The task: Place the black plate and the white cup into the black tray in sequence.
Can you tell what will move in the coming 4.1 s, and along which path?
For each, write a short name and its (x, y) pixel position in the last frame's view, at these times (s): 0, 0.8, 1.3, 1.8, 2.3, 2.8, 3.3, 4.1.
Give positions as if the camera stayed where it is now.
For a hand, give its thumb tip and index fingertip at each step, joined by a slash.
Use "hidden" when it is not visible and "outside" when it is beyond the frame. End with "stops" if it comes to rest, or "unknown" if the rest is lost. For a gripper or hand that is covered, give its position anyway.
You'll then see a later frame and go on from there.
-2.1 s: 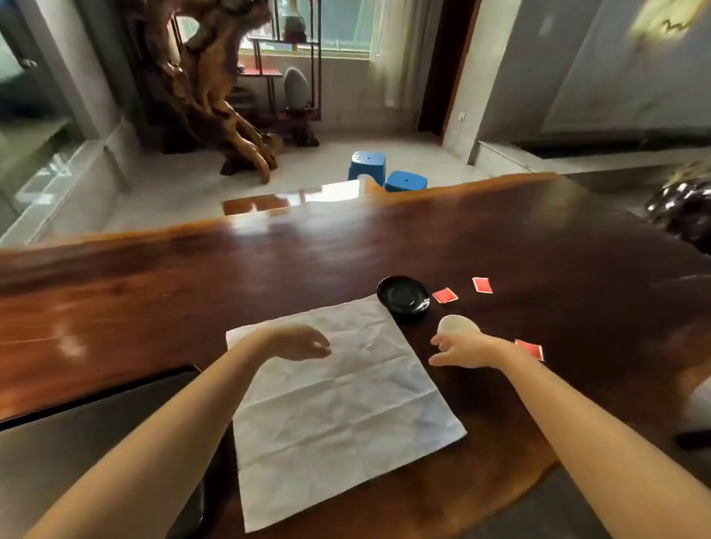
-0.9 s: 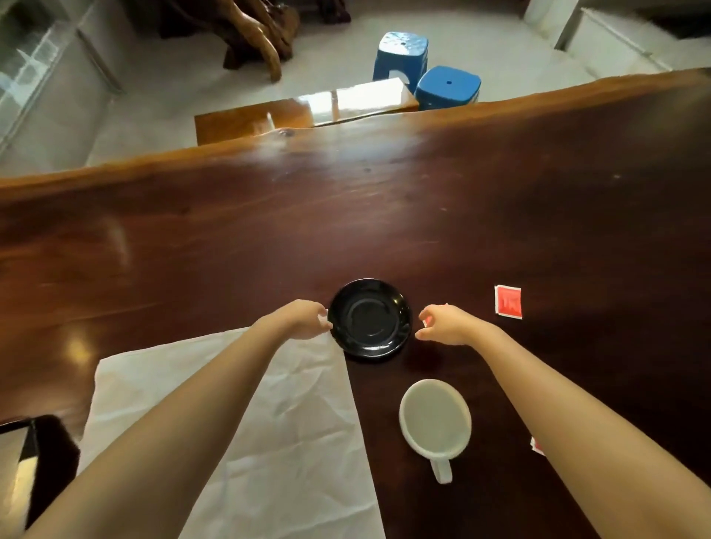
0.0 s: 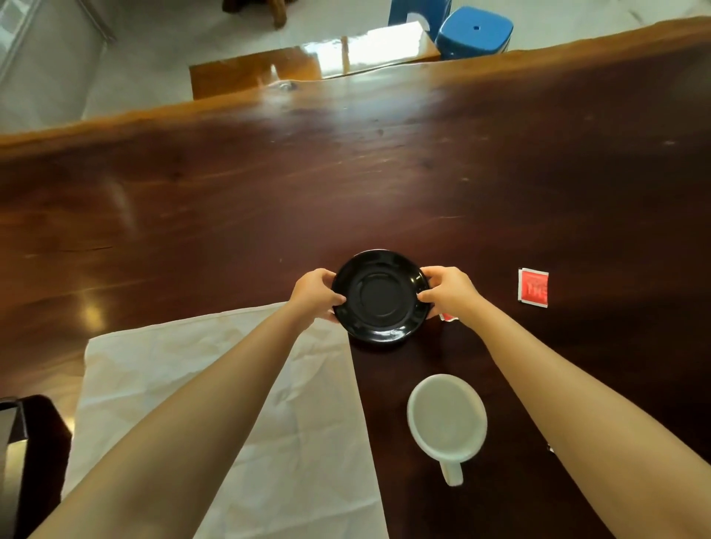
black plate: (381, 296) (198, 319) outside outside outside outside outside outside
left hand: (344, 303)/(343, 282) (128, 354)/(142, 325) outside outside outside outside outside (282, 509)/(297, 458)
right hand: (423, 300)/(411, 278) (251, 318)/(237, 280) outside outside outside outside outside (373, 525)/(390, 481)

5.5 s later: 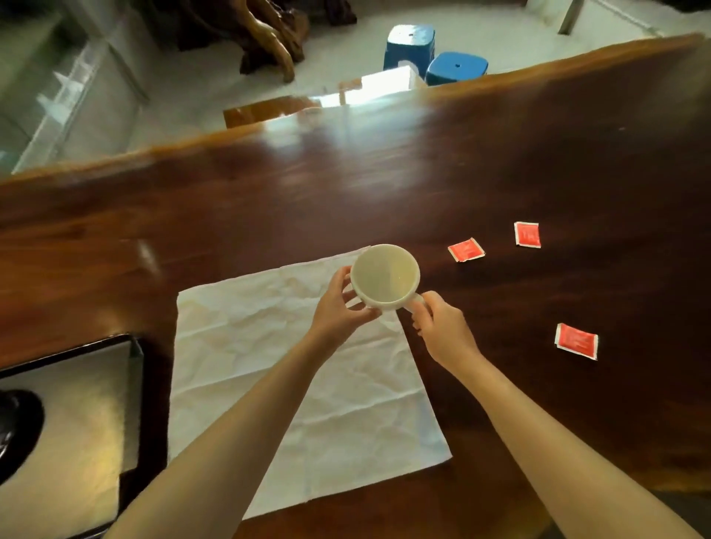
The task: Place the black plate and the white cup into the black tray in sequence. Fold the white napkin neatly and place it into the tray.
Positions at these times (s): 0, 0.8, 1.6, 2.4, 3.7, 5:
white cup: (386, 278) outside outside outside stops
left hand: (385, 309)/(364, 268) (10, 388)/outside outside outside outside (356, 398)/(345, 359)
right hand: (414, 298)/(413, 314) (56, 358)/(68, 368) outside outside/(15, 425) (66, 416)/(90, 392) (405, 375)/(413, 366)

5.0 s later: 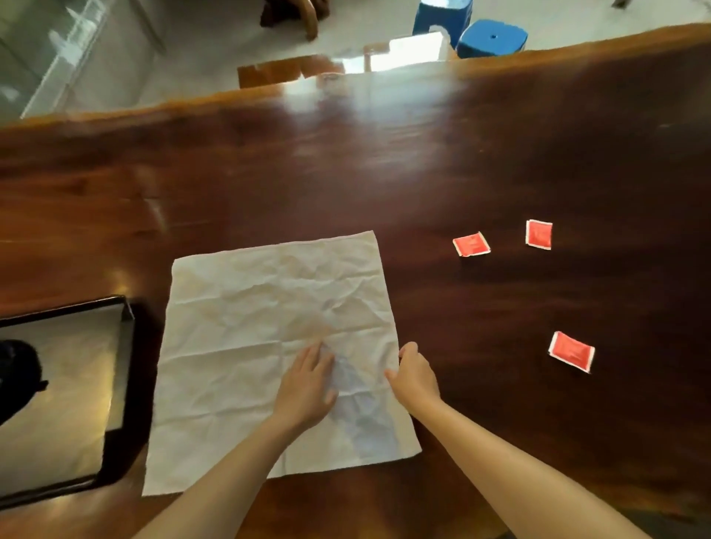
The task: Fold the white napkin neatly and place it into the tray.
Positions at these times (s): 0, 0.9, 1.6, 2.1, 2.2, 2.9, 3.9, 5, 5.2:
white cloth napkin: (280, 353) (292, 350) (286, 365) (290, 346) (293, 336) (298, 321) (276, 295) (280, 282) (283, 281)
left hand: (338, 383)/(332, 344) (236, 462)/(263, 439) (260, 382)/(250, 352) (259, 354)/(253, 325) (257, 344)/(252, 314) (288, 455)/(282, 410) (175, 330)/(180, 318) (155, 259)/(162, 276) (156, 259)/(163, 264)
right hand: (390, 366)/(399, 358) (397, 359)/(398, 375) (342, 441)/(351, 467) (312, 321)/(311, 289) (342, 301)/(346, 271) (374, 395)/(362, 360) (371, 266)/(368, 264) (337, 195)/(343, 209) (335, 195)/(343, 204)

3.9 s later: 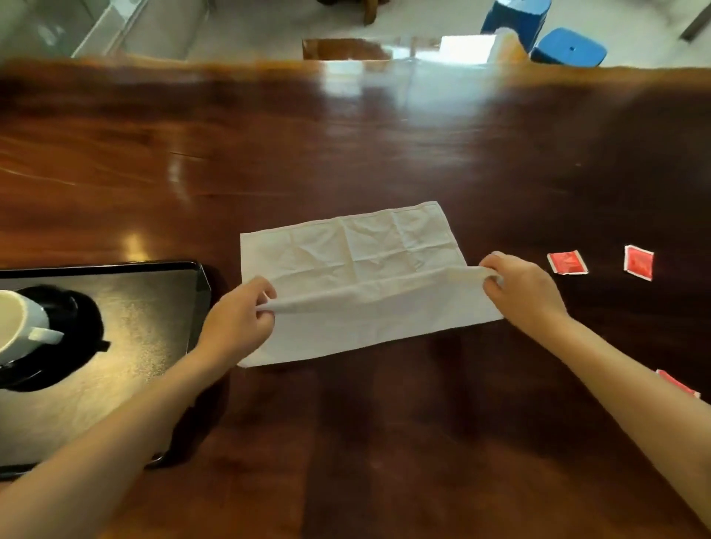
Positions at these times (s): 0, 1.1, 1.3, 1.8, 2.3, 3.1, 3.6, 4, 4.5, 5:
white cloth napkin: (361, 287) (348, 270) (350, 268) (350, 267) (357, 268) (356, 263) (357, 259) (357, 259) (358, 266) (352, 254)
left hand: (267, 311)/(274, 299) (232, 229)/(238, 248) (234, 229)/(238, 235) (237, 233)/(232, 228) (248, 224)/(249, 225) (252, 216)/(253, 225) (253, 214)/(253, 228) (246, 215)/(250, 229) (281, 206)/(264, 193) (312, 236)/(294, 215)
right hand: (487, 273)/(483, 269) (429, 189)/(432, 205) (426, 189)/(430, 200) (426, 190)/(430, 184) (433, 188)/(435, 184) (436, 188)/(434, 186) (436, 188)/(437, 188) (442, 185)/(441, 189) stops

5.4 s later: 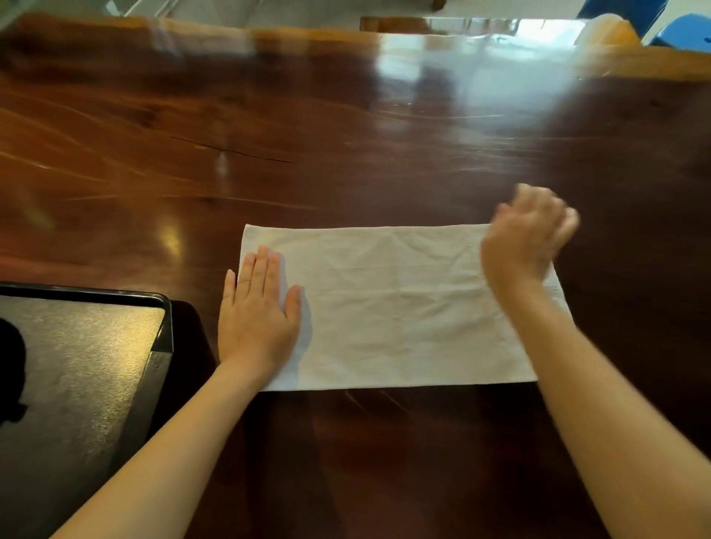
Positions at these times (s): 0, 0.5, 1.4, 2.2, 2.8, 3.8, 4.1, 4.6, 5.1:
white cloth napkin: (398, 304) (398, 304) (398, 304) (398, 304) (398, 304) (437, 288) (437, 342) (407, 290) (407, 326)
left hand: (294, 286)/(270, 249) (286, 285)/(270, 251) (329, 310)/(308, 271) (358, 265)/(346, 233) (296, 365)/(274, 326) (170, 285)/(185, 276) (160, 268)/(174, 264) (256, 220)/(251, 218) (237, 357)/(247, 332)
right hand: (506, 211)/(517, 200) (448, 300)/(464, 259) (514, 306)/(530, 265) (384, 267)/(391, 231) (517, 346)/(524, 299) outside outside (594, 227)/(589, 229) (597, 370)/(586, 348)

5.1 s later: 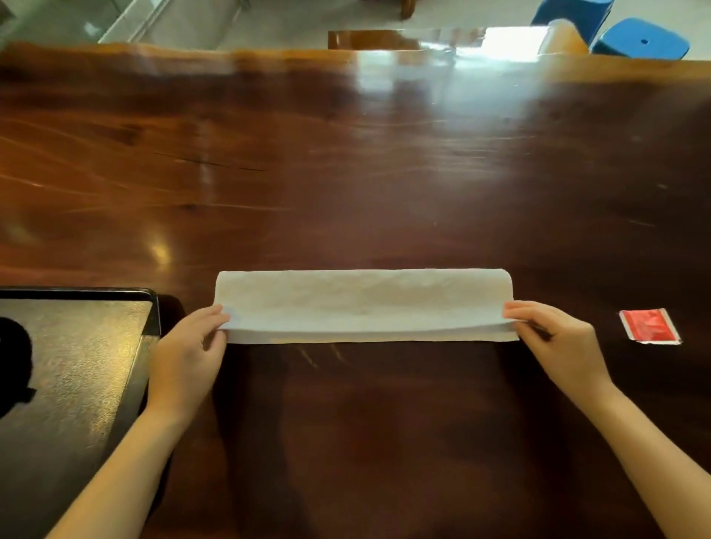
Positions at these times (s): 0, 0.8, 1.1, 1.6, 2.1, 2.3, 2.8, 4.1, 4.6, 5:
white cloth napkin: (364, 304) (365, 305) (365, 305) (365, 305) (365, 305) (356, 302) (365, 302) outside (400, 424) (407, 414)
left hand: (216, 337)/(224, 316) (226, 329)/(219, 295) (315, 285)/(305, 259) (285, 285)/(253, 257) (271, 287)/(246, 256) (310, 278)/(294, 242) (393, 315)/(384, 272) outside outside (401, 468)/(392, 454)
right hand: (518, 329)/(508, 311) (518, 321)/(517, 300) (336, 287)/(344, 256) (445, 293)/(459, 259) (482, 289)/(490, 261) (490, 282)/(517, 262) (492, 274)/(491, 279) outside outside (470, 482)/(463, 473)

